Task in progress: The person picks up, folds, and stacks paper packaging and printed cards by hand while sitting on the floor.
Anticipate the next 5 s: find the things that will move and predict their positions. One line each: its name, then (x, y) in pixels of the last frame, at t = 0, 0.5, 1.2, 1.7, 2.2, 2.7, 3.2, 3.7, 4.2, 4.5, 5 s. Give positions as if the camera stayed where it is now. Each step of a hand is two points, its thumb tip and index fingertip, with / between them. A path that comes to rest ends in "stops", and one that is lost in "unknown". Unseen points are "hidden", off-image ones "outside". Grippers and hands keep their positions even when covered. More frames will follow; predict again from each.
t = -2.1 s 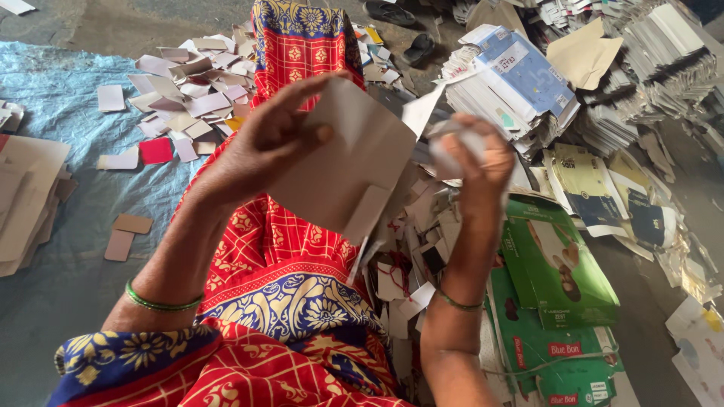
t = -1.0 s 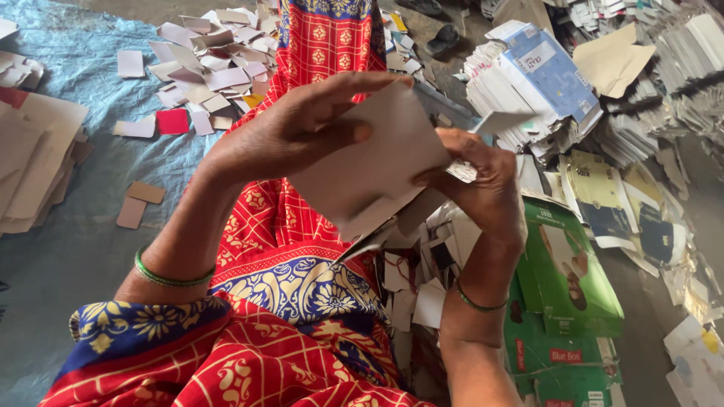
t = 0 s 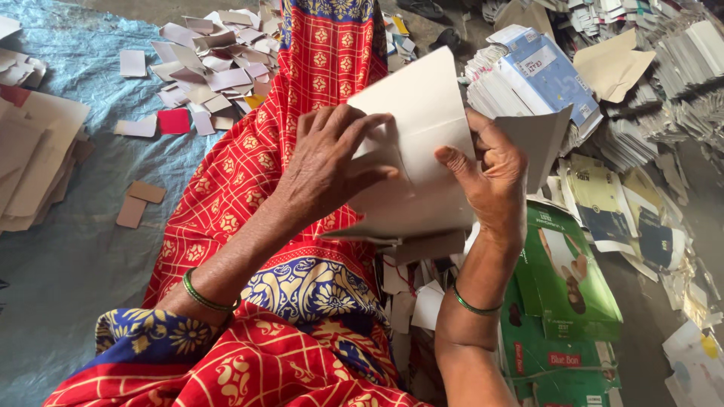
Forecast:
white Blue Bon carton: (424, 158) (446, 177) (487, 155) (473, 147) (434, 156) (354, 106) (290, 103) (301, 116) (282, 126) (347, 127) (338, 135)
small white cardboard flap: hidden (359, 158) (235, 157) stops
left hand: (391, 173)/(383, 110) (366, 166)/(354, 153) (324, 150)/(288, 85) (379, 170)/(357, 96) (345, 140)/(352, 125) (279, 121)/(282, 108) (228, 113)/(231, 102) (230, 126)/(234, 112) (173, 108)/(194, 102) (150, 114)/(170, 100) (156, 156)/(177, 136)
right hand: (438, 148)/(454, 110) (481, 121)/(503, 98) (588, 123)/(610, 114) (578, 118)/(602, 111) (508, 132)/(559, 111) (412, 214)/(438, 170) (389, 216)/(388, 208) (350, 242)/(355, 226) (368, 251)/(370, 236) (450, 230)/(466, 217) (463, 190)/(471, 176)

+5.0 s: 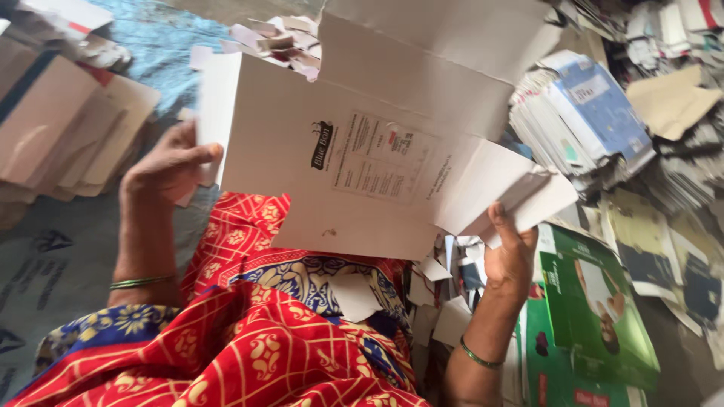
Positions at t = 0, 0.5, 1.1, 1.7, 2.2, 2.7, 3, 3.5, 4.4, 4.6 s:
white Blue Bon carton: (379, 141) (373, 131) (390, 126) (469, 95) (468, 167) (393, 150) (379, 139) (342, 145) (322, 110) (331, 108)
left hand: (210, 142)/(230, 126) (198, 95)/(193, 83) (231, 136)/(230, 113) (224, 118)/(226, 79) (344, 162)/(371, 167) (290, 148)/(333, 134) (290, 134)/(304, 116) (250, 158)/(246, 145) (222, 150)/(203, 133) (218, 147)/(198, 130)
right hand: (494, 209)/(504, 196) (491, 209)/(508, 195) (514, 203)/(540, 189) (541, 208)/(581, 191) (505, 196)/(506, 168) (424, 212)/(430, 198) (410, 222)/(410, 210) (392, 240)/(398, 230) (411, 205)/(412, 189) (413, 200)/(412, 191)

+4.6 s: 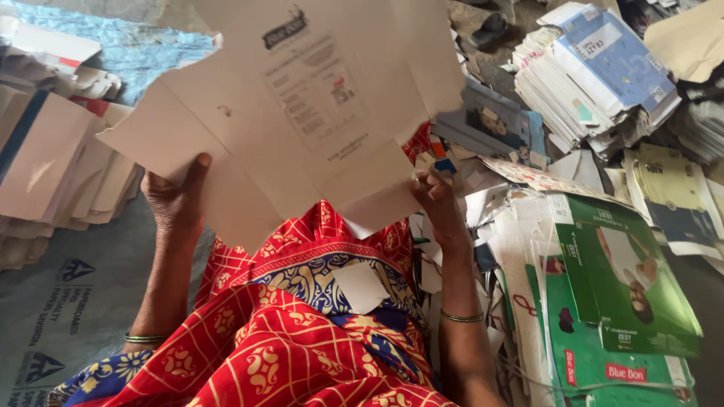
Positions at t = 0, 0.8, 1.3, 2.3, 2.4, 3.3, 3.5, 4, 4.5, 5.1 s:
white Blue Bon carton: (311, 102) (358, 107) (355, 113) (356, 158) (363, 161) (279, 81) (276, 78) (262, 70) (41, 42) outside
left hand: (204, 158)/(182, 144) (226, 177)/(221, 169) (207, 185)/(221, 167) (209, 217)/(239, 200) (229, 224)/(255, 211) (140, 142)/(133, 141) (120, 146)/(100, 137) (94, 139)/(84, 140) outside outside
right hand: (411, 184)/(410, 175) (386, 162)/(397, 163) (467, 159)/(504, 139) (493, 194)/(559, 209) (505, 201)/(552, 204) (423, 151)/(440, 126) (377, 167)/(382, 135) (328, 173)/(334, 161) (342, 181)/(343, 162) (351, 207)/(345, 176)

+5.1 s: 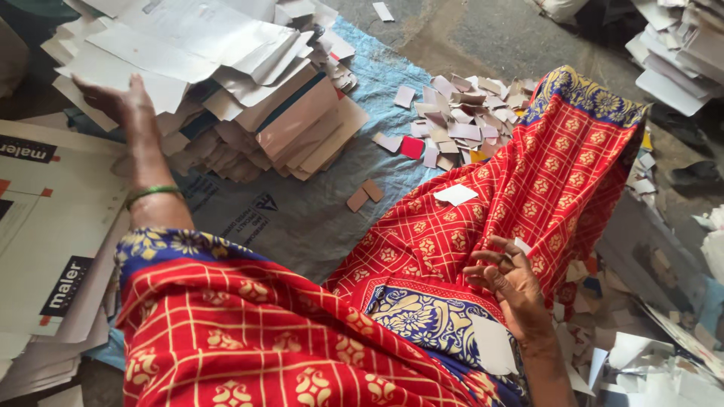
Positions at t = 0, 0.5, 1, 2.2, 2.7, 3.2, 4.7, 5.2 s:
green Zest vest carton: outside outside outside outside outside outside outside (583, 202)
square white cardboard flap: (493, 345) (493, 345) (493, 345) (452, 340) (405, 257) (371, 195) stops
left hand: (132, 65)/(48, 56) (131, 80)/(63, 46) (171, 72)/(123, 28) (454, 371)/(503, 358) (438, 233)/(456, 204) (465, 285)/(489, 268) (493, 220)/(498, 223) (476, 169)/(493, 178)
right hand: (491, 270)/(491, 240) (489, 278)/(491, 249) (492, 277)/(492, 240) outside outside outside outside (568, 267)/(551, 250)

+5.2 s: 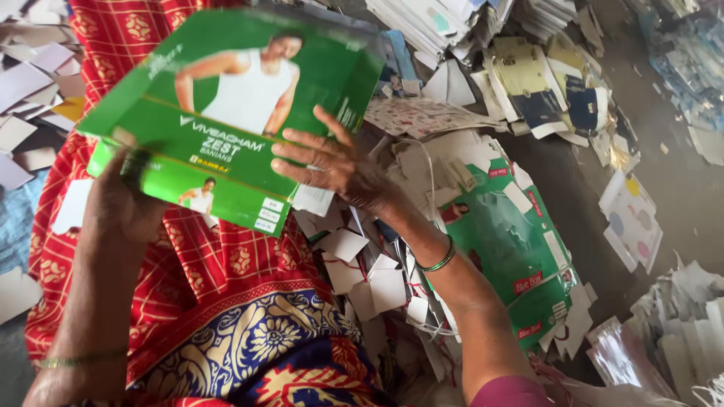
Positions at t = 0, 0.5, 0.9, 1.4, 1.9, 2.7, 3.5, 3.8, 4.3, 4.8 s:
green Zest vest carton: (232, 113) (190, 115) (194, 142) (197, 125) (241, 126) (222, 132) (239, 134) (234, 131) (242, 137) (258, 146)
FUN teddy bear paper bag: (430, 116) (425, 110) (400, 101) (512, 41) (500, 89) (482, 161) (476, 162) stops
left hand: (108, 133)/(151, 120) (142, 161)/(146, 143) (155, 170)/(164, 156) (145, 152)/(150, 131) (152, 165)/(164, 147) (126, 175)/(140, 155) (141, 173)/(154, 157) (143, 173)/(154, 156) (147, 174)/(159, 157) (164, 174)/(175, 159)
right hand: (303, 164)/(274, 163) (369, 122)/(375, 86) (405, 101)/(407, 104) (590, 38)/(602, 23) unknown

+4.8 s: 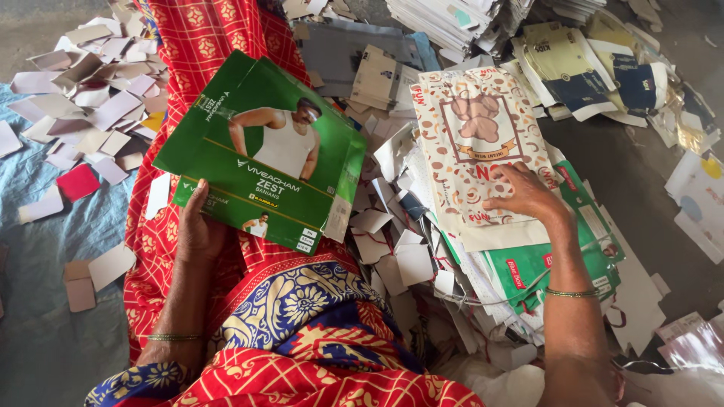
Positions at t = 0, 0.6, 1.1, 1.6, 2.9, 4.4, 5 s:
green Zest vest carton: (269, 153) (268, 152) (297, 143) (279, 135) (463, 70) (349, 134) (354, 133)
FUN teddy bear paper bag: (481, 147) (485, 147) (510, 152) stops
left hand: (201, 184)/(211, 172) (203, 187)/(214, 173) (214, 192)/(228, 178) (206, 191)/(221, 177) (279, 209)/(291, 182) (267, 182)/(265, 165) (263, 179)/(266, 163)
right hand: (486, 208)/(495, 174) (488, 205)/(496, 174) (407, 197)/(406, 167) (397, 173)/(411, 141) (560, 120)/(583, 113) (432, 178)/(437, 161) (431, 177)/(435, 162)

